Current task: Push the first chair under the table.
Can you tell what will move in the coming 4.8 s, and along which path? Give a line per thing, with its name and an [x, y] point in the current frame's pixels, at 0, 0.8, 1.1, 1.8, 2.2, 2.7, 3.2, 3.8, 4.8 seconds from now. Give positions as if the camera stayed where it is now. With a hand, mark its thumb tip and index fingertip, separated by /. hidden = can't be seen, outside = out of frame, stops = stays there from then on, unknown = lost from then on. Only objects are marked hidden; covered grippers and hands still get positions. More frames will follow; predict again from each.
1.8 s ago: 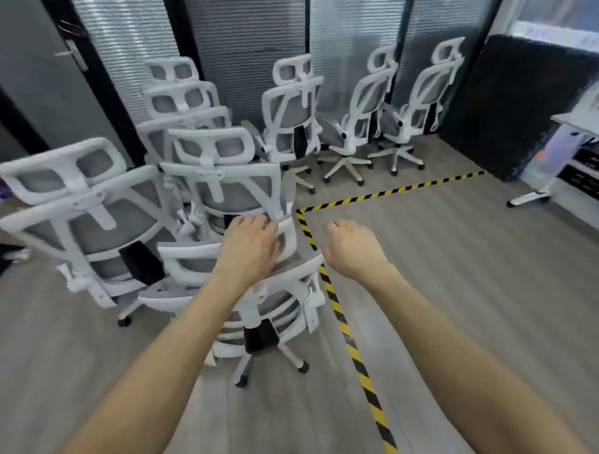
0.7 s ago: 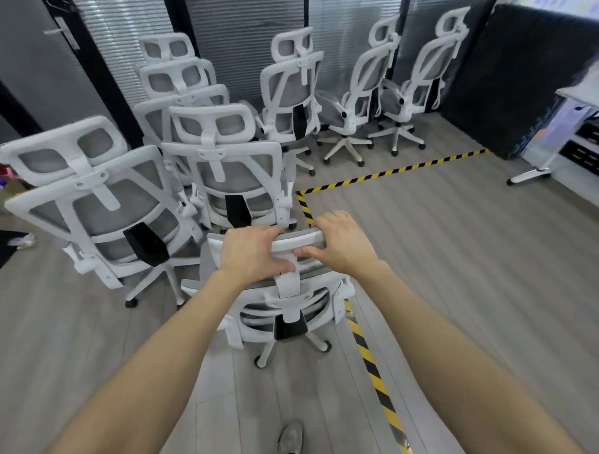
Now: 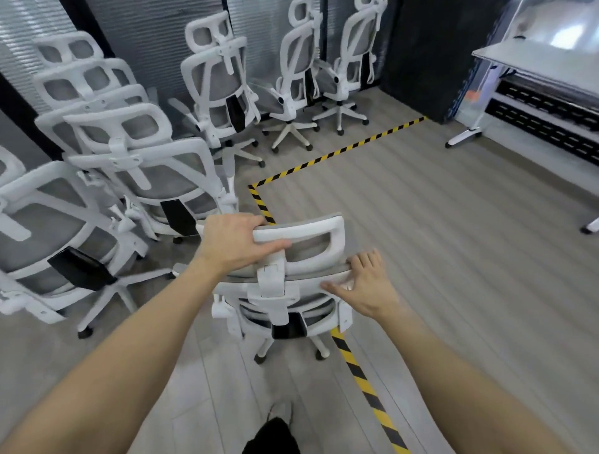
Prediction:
white mesh office chair: [279, 295] [364, 208] [408, 193] [532, 177] outside outside outside outside outside
left hand: [290, 236]/[256, 233] [395, 163]/[387, 147] [447, 138]/[444, 135] outside/[594, 124] outside outside outside outside outside
right hand: [326, 280]/[350, 272] [397, 213]/[422, 223] [435, 199]/[458, 214] [563, 182]/[587, 202] outside outside outside outside outside

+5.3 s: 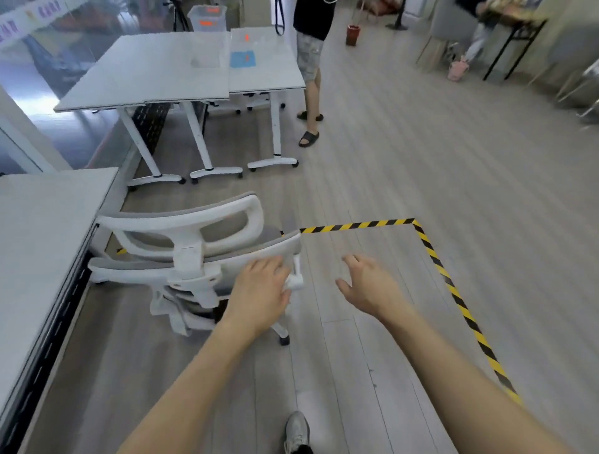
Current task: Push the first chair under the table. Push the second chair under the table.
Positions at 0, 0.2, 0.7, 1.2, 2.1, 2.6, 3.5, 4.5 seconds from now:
left hand: [286, 291]/[284, 276] [366, 317]/[362, 303] outside unknown
right hand: [338, 277]/[345, 263] [431, 322]/[439, 314] outside unknown

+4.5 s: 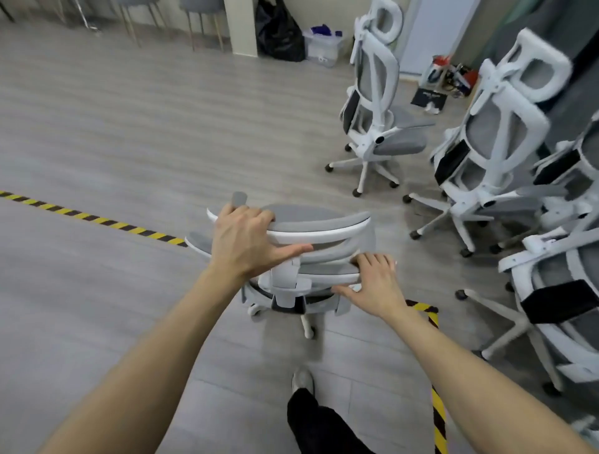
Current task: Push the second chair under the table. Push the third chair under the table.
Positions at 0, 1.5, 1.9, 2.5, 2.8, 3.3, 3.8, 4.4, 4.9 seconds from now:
white mesh office chair: [290, 276] outside outside outside outside outside outside outside outside
left hand: [309, 244]/[264, 233] outside outside outside outside outside outside outside outside
right hand: [333, 286]/[355, 269] outside outside outside outside outside outside outside outside

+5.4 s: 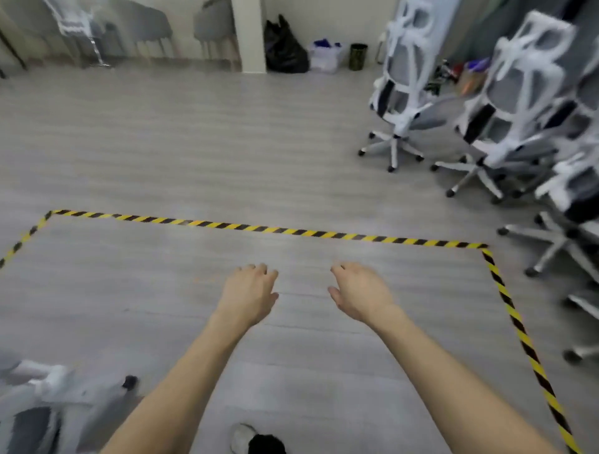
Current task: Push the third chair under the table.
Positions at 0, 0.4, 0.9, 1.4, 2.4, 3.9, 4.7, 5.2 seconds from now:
left hand: [282, 289]/[274, 275] [587, 358]/[574, 335] outside outside outside outside outside outside
right hand: [330, 285]/[335, 272] outside outside unknown

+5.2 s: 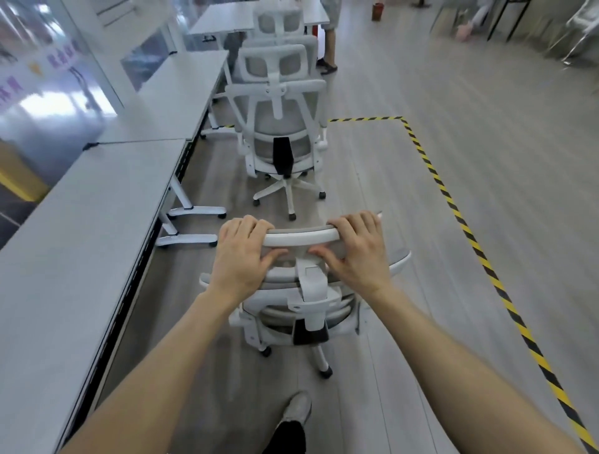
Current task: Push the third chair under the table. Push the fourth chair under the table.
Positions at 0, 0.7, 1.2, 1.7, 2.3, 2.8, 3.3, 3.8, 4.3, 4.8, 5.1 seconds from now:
white mesh office chair: [309, 301] [278, 250] [280, 242] [281, 235] [279, 229] stops
left hand: [285, 245]/[268, 236] [244, 175]/[232, 170] [247, 162]/[235, 158] [256, 168]/[249, 151] [505, 380]/[514, 359] unknown
right hand: [313, 242]/[336, 227] [261, 174]/[283, 165] [264, 162]/[286, 154] [284, 172]/[287, 147] outside unknown

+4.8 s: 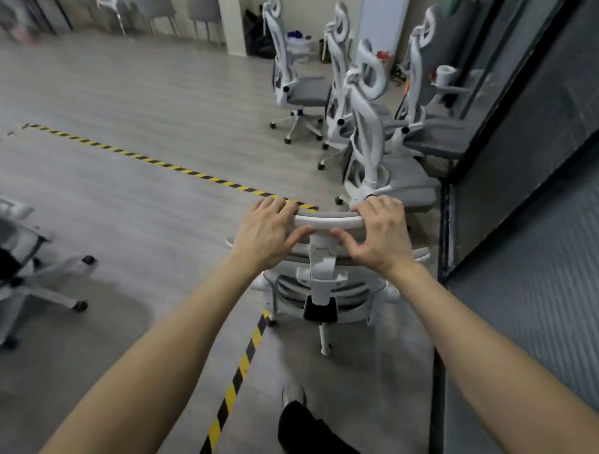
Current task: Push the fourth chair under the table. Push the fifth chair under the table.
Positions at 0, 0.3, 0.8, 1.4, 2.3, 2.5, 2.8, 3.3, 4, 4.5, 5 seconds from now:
white mesh office chair: [323, 281] [299, 319] [280, 331] [247, 340] [67, 318] [40, 306] [25, 275] [15, 245] [13, 240] [72, 302] [72, 302]
left hand: [311, 223]/[290, 213] [278, 263]/[251, 259] [234, 287]/[200, 299] [220, 288]/[190, 304] [27, 263]/outside outside outside outside outside [46, 184]/[33, 178] [237, 150]/[233, 147]
right hand: [335, 229]/[356, 218] [305, 259]/[327, 242] [267, 272]/[278, 251] [273, 291]/[276, 266] [111, 271]/[128, 250] [81, 264]/[104, 242] [61, 242]/[81, 223] [47, 221]/[65, 205] [43, 210]/[61, 199] [112, 180]/[115, 173] [281, 146]/[287, 147]

